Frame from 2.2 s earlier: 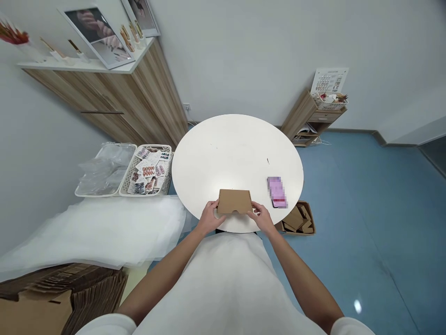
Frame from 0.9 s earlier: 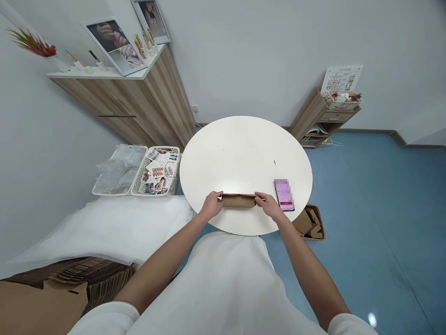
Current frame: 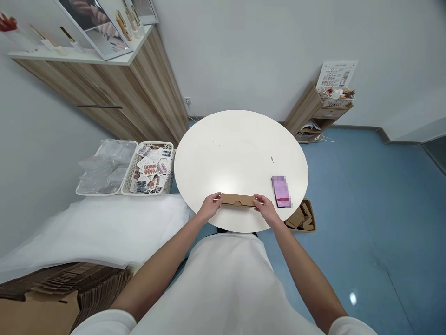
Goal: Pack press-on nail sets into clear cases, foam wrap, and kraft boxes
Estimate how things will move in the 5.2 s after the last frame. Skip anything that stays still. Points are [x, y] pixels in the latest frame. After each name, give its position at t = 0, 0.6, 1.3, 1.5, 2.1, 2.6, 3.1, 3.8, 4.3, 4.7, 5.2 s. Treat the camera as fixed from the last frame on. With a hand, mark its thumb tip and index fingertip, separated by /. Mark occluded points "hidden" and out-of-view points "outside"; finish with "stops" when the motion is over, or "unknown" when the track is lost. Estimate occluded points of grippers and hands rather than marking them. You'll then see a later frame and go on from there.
kraft cardboard box: [237, 200] [236, 202] [236, 200] [237, 201] [237, 201] [240, 202] [287, 208] [375, 219] [356, 211] [356, 211] hidden
left hand: [222, 199]/[222, 193] [222, 202]/[222, 196] [223, 204]/[220, 197] [224, 208]/[222, 201] [225, 210]/[222, 204] [227, 210]/[225, 204] [266, 209]/[265, 202] [348, 221]/[344, 209] [328, 223]/[320, 215] [290, 224]/[283, 217] [217, 258]/[214, 248]
right hand: [254, 200]/[253, 197] [253, 203]/[253, 198] [252, 206]/[252, 205] [250, 211]/[251, 207] [253, 211]/[253, 208] [254, 214]/[254, 205] [297, 223]/[297, 221] [368, 237]/[371, 235] [340, 239]/[337, 232] [308, 227]/[302, 221] [237, 252]/[232, 246]

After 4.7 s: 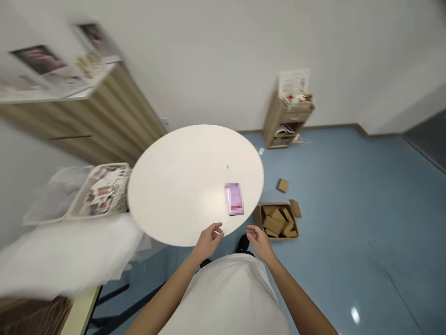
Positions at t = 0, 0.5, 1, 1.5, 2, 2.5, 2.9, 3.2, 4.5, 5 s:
card of reddish-pink press-on nails: [101, 191] [101, 191] [101, 191] [101, 191] [101, 191] [100, 194] [101, 193] [99, 194] [165, 218] [171, 226]
left hand: [223, 233]/[223, 226] [136, 279]/[143, 268] [112, 264]/[118, 256] [95, 241]/[101, 236] [82, 200]/[88, 196] [86, 195]/[95, 194] [81, 196]/[94, 194] [78, 197]/[89, 194] [152, 230]/[158, 208] [157, 236]/[166, 214]
right hand: [248, 234]/[247, 228] [159, 270]/[161, 263] [135, 237]/[138, 236] [114, 218]/[119, 218] [92, 199]/[98, 191] [94, 196]/[102, 188] [93, 197]/[99, 189] [95, 197]/[103, 187] [167, 223]/[174, 208] [171, 238]/[182, 214]

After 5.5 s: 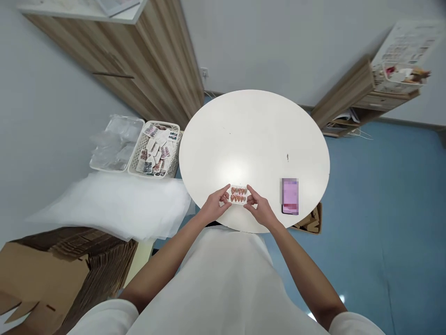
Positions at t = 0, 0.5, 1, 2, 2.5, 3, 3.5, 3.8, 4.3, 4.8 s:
card of reddish-pink press-on nails: [238, 195] [202, 175] [196, 169] [191, 162] stops
left hand: [230, 203]/[230, 185] [196, 182]/[196, 168] [190, 175]/[191, 164] [186, 173]/[186, 161] [186, 175]/[184, 163] [185, 183]/[185, 175] [163, 218]/[164, 207] [116, 212]/[116, 200] [89, 166]/[84, 155] [98, 147]/[94, 137]
right hand: [246, 206]/[247, 186] [208, 182]/[207, 167] [202, 175]/[202, 162] [193, 173]/[198, 161] [195, 173]/[200, 161] [199, 182]/[200, 178] [181, 198]/[181, 195] [146, 191]/[146, 186] [105, 164]/[104, 151] [98, 150]/[101, 137]

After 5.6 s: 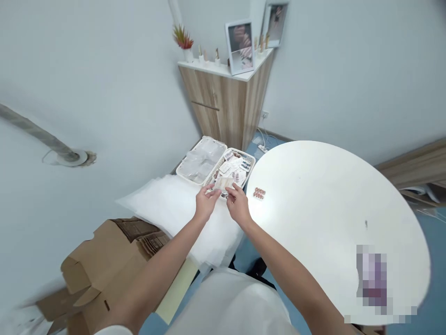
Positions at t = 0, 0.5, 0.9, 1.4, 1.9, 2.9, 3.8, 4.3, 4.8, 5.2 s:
clear hinged plastic case: [223, 185] [317, 260] [349, 293] [344, 291] [348, 281] [356, 283] [366, 288] [372, 293] [363, 285] [361, 289]
left hand: [221, 191]/[214, 185] [307, 263]/[296, 246] [340, 288]/[329, 264] [346, 293]/[342, 279] [344, 282]/[335, 261] [344, 305]/[345, 258] [358, 307]/[358, 270] [367, 317]/[362, 277] [355, 307]/[343, 262] [354, 289]/[340, 270]
right hand: [228, 200]/[224, 187] [327, 294]/[326, 279] [365, 310]/[359, 295] [341, 297]/[344, 290] [366, 295]/[361, 283] [366, 307]/[364, 283] [374, 314]/[376, 290] [382, 317]/[379, 288] [389, 277]/[370, 270] [383, 279]/[364, 268]

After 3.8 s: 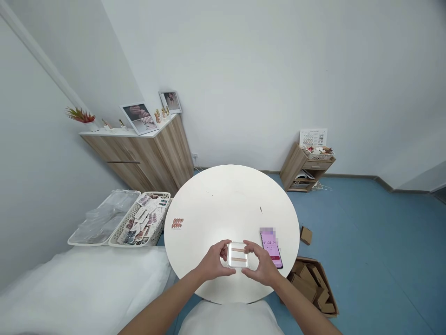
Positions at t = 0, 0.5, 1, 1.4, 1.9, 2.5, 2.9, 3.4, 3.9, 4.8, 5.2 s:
left hand: [235, 274]/[234, 245] [236, 277]/[234, 248] [234, 276]/[230, 245] [232, 262]/[232, 254] [229, 261]/[227, 258] [225, 259]/[226, 255] [225, 260]/[224, 251] [221, 268]/[221, 255] [218, 275]/[217, 261] [175, 257]/[174, 248] [168, 232]/[171, 222]
right hand: [246, 272]/[245, 252] [247, 270]/[242, 249] [244, 237]/[241, 240] [248, 241]/[245, 241] [247, 259]/[245, 248] [242, 266]/[239, 251] [241, 267]/[238, 250] [237, 270]/[243, 254] [231, 282]/[242, 261] [199, 251]/[203, 237] [186, 234]/[189, 224]

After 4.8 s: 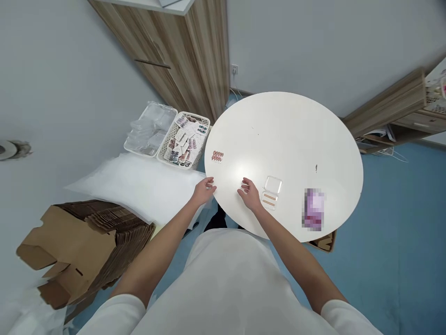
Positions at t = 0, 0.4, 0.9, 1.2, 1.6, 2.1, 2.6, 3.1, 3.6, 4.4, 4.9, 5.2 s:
card of reddish-pink press-on nails: [217, 156] [217, 156] [218, 157] [218, 157] [219, 160] [245, 182] [269, 203] [268, 199] [269, 200] [264, 203] [262, 214] [258, 219]
clear hinged plastic case: [270, 195] [270, 195] [270, 195] [270, 195] [270, 195] [270, 195] [270, 195] [270, 195] [270, 197] [265, 201] [263, 212] [260, 216]
left hand: [215, 187]/[214, 178] [207, 161]/[211, 152] [211, 160]/[216, 153] [211, 159]/[216, 153] [213, 164]/[218, 153] [236, 188]/[242, 173] [261, 209]/[267, 195] [261, 206]/[266, 193] [261, 206]/[265, 191] [258, 203]/[260, 196] [255, 214]/[257, 202] [250, 217]/[253, 204]
right hand: [239, 190]/[243, 178] [225, 169]/[228, 159] [223, 166]/[224, 154] [223, 166]/[224, 154] [224, 169]/[227, 155] [249, 193]/[253, 177] [272, 213]/[277, 199] [272, 209]/[275, 196] [272, 210]/[275, 196] [270, 214]/[272, 198] [280, 207]/[274, 202] [276, 213]/[274, 205]

